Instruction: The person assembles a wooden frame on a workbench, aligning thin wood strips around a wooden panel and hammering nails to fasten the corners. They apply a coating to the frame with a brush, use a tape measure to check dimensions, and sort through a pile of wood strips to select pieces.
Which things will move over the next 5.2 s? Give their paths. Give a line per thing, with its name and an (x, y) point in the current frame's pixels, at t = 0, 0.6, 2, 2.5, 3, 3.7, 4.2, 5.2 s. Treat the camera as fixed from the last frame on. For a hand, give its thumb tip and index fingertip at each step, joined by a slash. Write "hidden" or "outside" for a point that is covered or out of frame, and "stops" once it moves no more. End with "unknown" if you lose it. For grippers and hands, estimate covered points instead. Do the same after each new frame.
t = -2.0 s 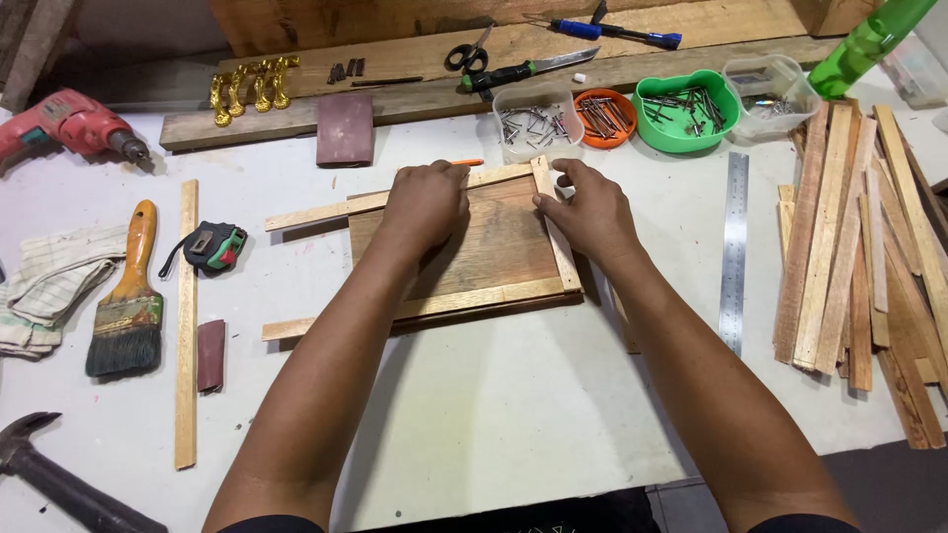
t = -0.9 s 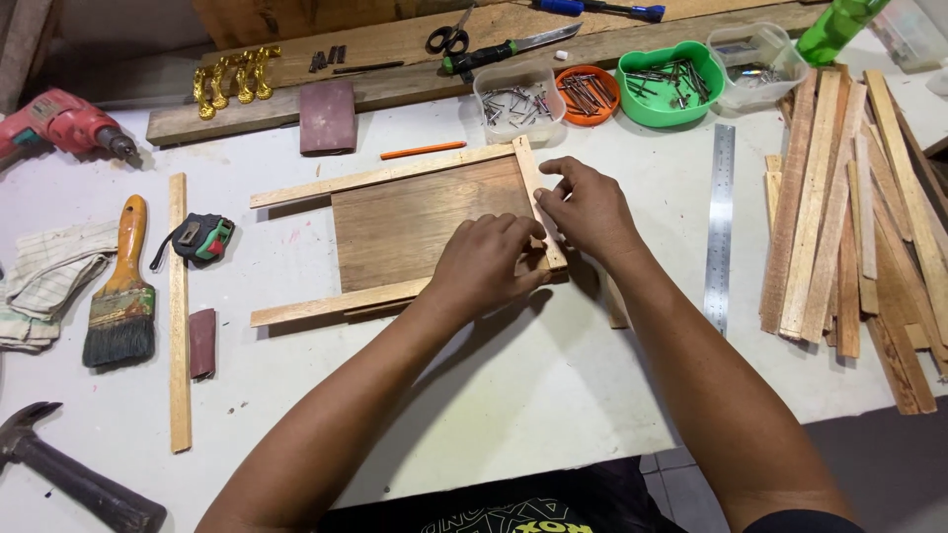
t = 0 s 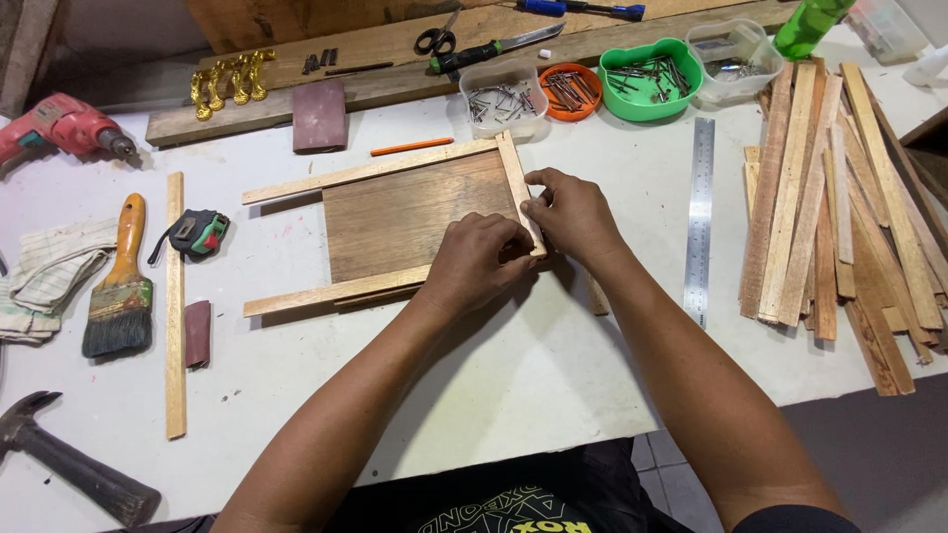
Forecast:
black and green tape measure: (200, 232) (200, 232) (200, 232) (200, 232) (200, 232) (200, 232) (211, 238) (284, 229)
left hand: (530, 263)/(522, 246) (532, 261)/(525, 246) (531, 263)/(524, 250) (452, 253)/(445, 239) (350, 280)/(340, 270) (243, 283)/(235, 277) (227, 258)/(204, 216) (307, 242)/(304, 220)
right hand: (524, 206)/(529, 181) (524, 207)/(531, 182) (522, 204)/(529, 180) (443, 210)/(444, 187) (341, 255)/(335, 234) (248, 264)/(244, 243) (230, 230)/(240, 220) (372, 212)/(375, 214)

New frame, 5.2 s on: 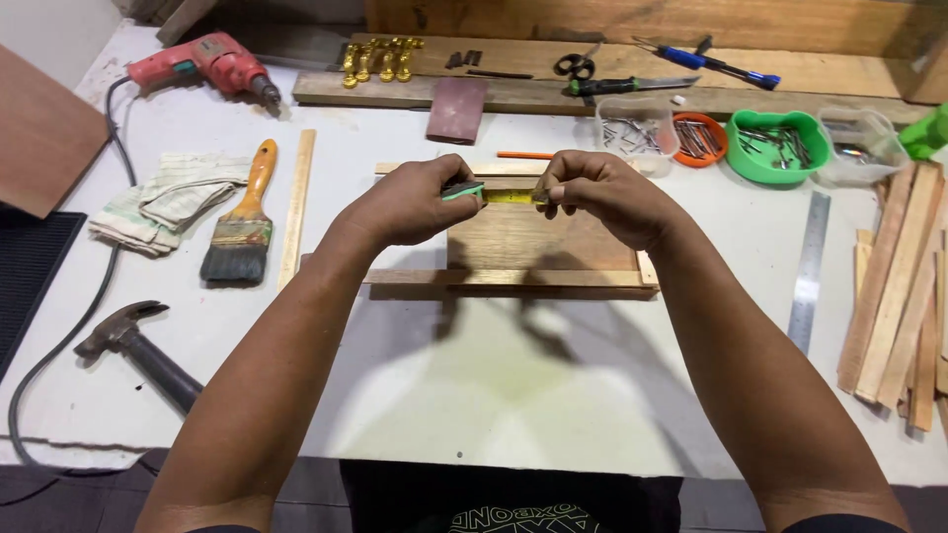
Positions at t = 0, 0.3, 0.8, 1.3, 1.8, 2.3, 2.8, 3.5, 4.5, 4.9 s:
black and green tape measure: (459, 190) (542, 232) (567, 267) (568, 264) (642, 173) (664, 163) (654, 160) (433, 179) (372, 164) (350, 163)
left hand: (479, 206)/(471, 187) (549, 240)/(551, 232) (573, 265)/(563, 265) (572, 266)/(559, 263) (627, 192)/(639, 169) (649, 173)/(662, 157) (657, 181)/(656, 156) (449, 199)/(443, 148) (377, 173)/(372, 124) (472, 165)/(481, 139)
right hand: (549, 195)/(546, 197) (621, 240)/(630, 246) (670, 277)/(667, 279) (669, 276)/(671, 279) (651, 258)/(655, 273) (675, 295)/(672, 308) (681, 211)/(677, 224) (466, 174)/(453, 164) (385, 169)/(377, 148) (485, 164)/(478, 148)

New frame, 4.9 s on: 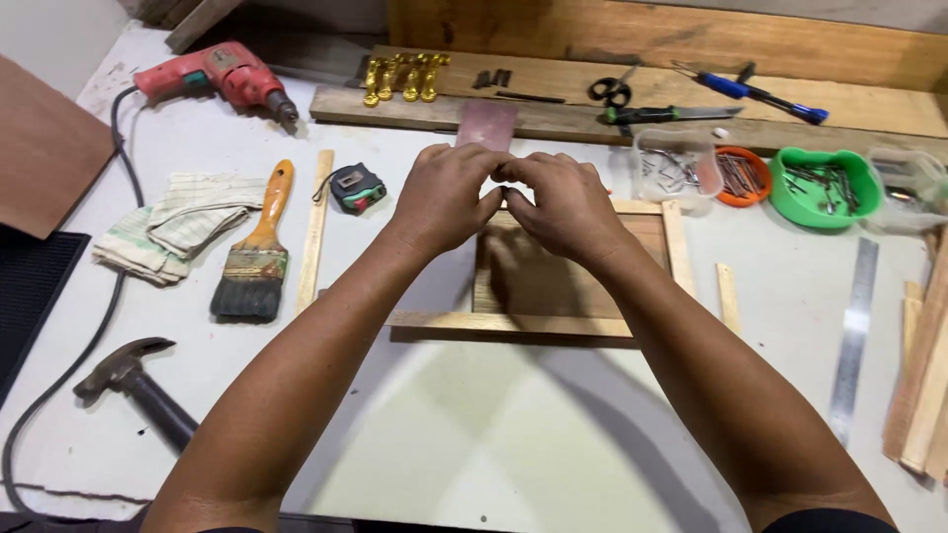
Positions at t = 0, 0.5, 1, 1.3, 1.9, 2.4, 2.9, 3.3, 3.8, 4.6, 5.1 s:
small metal nail: hidden hidden hidden hidden hidden (724, 237) (701, 314) (694, 318) (701, 316) (692, 319) (692, 317)
left hand: (496, 195)/(507, 168) (689, 192)/(705, 177) (679, 154)/(671, 157) (666, 162)/(659, 160) (685, 153)/(679, 152) (717, 246)/(704, 236) (701, 342)/(685, 322) (692, 332)/(682, 319) (694, 337)/(681, 322) stops
right hand: (511, 196)/(504, 178) (704, 208)/(705, 191) (710, 170)/(708, 149) (693, 179)/(708, 165) (707, 172)/(722, 165) (724, 249)/(732, 234) (713, 315)/(705, 305) (705, 318)/(699, 313) (709, 312)/(705, 304) (699, 324)/(698, 303) (698, 320)/(691, 307)

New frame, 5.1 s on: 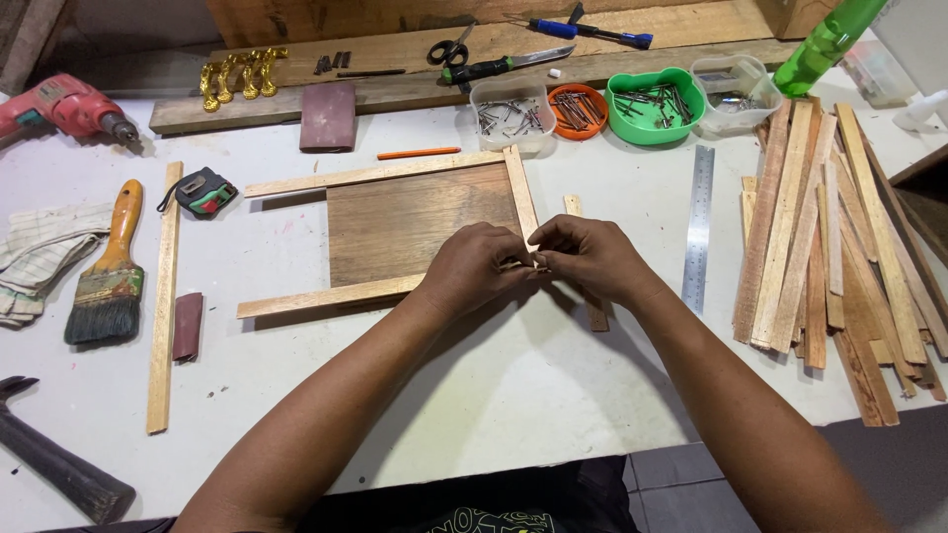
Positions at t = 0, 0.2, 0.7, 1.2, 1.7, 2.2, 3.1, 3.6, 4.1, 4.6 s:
claw hammer with black handle: (49, 456) (49, 456) (49, 456) (49, 456) (49, 456) (49, 456) (49, 456) (49, 456) (49, 456) (96, 431)
left hand: (536, 277)/(523, 267) (535, 277)/(522, 265) (534, 276)/(520, 266) (537, 277)/(522, 265) (532, 276)/(521, 264) (528, 278)/(521, 267) (490, 262)/(481, 245) (228, 317)/(209, 303) outside outside
right hand: (538, 257)/(534, 247) (537, 260)/(539, 251) (539, 260)/(543, 251) (538, 263)/(539, 253) (537, 261)/(539, 253) (537, 266)/(537, 255) (497, 247)/(495, 219) (229, 312)/(208, 291) outside (32, 450)/outside

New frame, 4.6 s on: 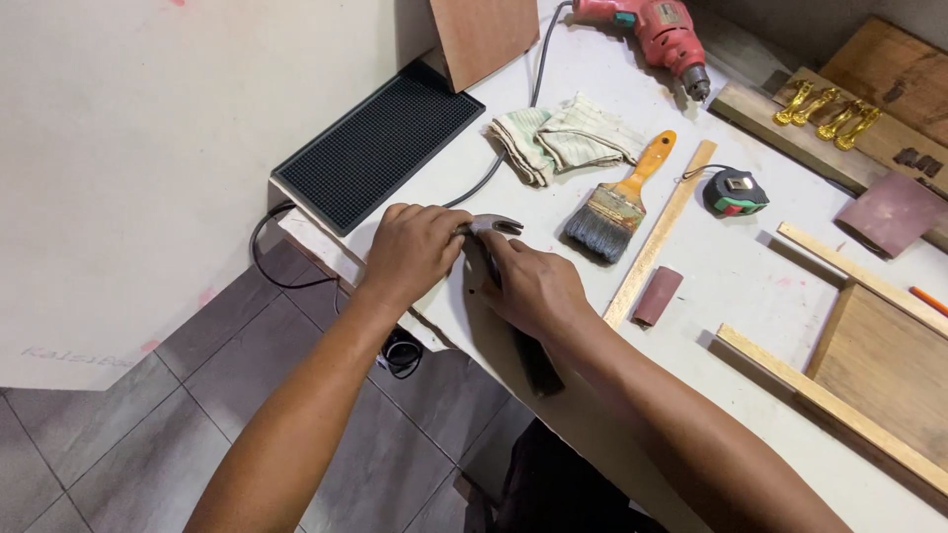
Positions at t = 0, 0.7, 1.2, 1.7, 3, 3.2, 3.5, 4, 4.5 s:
claw hammer with black handle: (514, 303) (720, 323) outside outside outside outside outside outside outside
left hand: (463, 240)/(465, 217) (681, 240)/(685, 202) outside outside outside outside outside outside outside
right hand: (486, 285)/(485, 232) (694, 300)/(708, 265) outside outside outside outside outside outside outside

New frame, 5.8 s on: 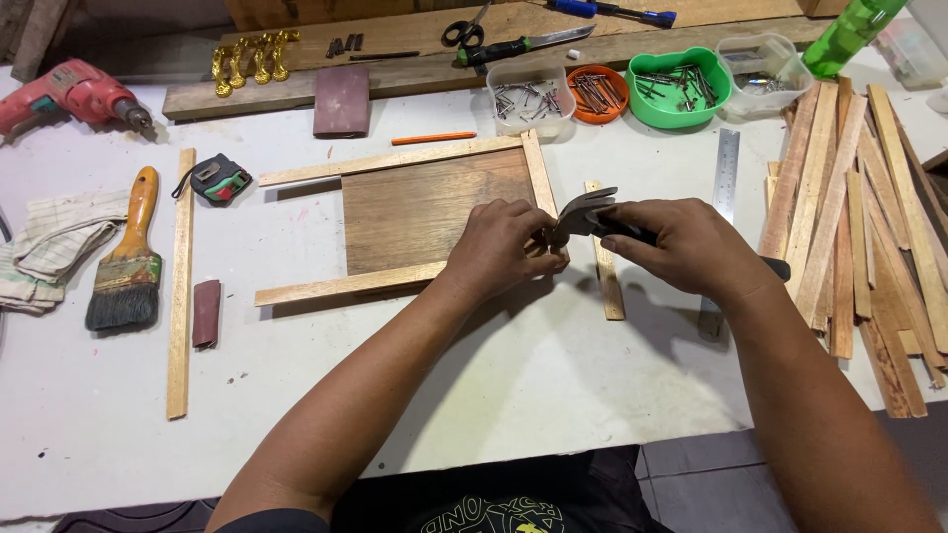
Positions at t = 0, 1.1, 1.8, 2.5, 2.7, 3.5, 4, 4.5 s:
claw hammer with black handle: (652, 234) (342, 267) (124, 415) (103, 441) (64, 458) stops
paintbrush with orange handle: (132, 250) (132, 250) (132, 250) (132, 250) (132, 250) (132, 250) (151, 271) (163, 234)
left hand: (565, 264)/(552, 239) (277, 266)/(252, 230) (32, 399)/(14, 374) outside (12, 403)/outside (136, 307)/(122, 282) (157, 319)/(111, 275) (174, 303)/(102, 247)
right hand: (607, 246)/(606, 220) (320, 275)/(332, 241) (56, 412)/(82, 380) (30, 438)/(56, 403) (29, 431)/(28, 399) (146, 315)/(144, 286) (144, 298)/(153, 272) (149, 252)/(177, 204)

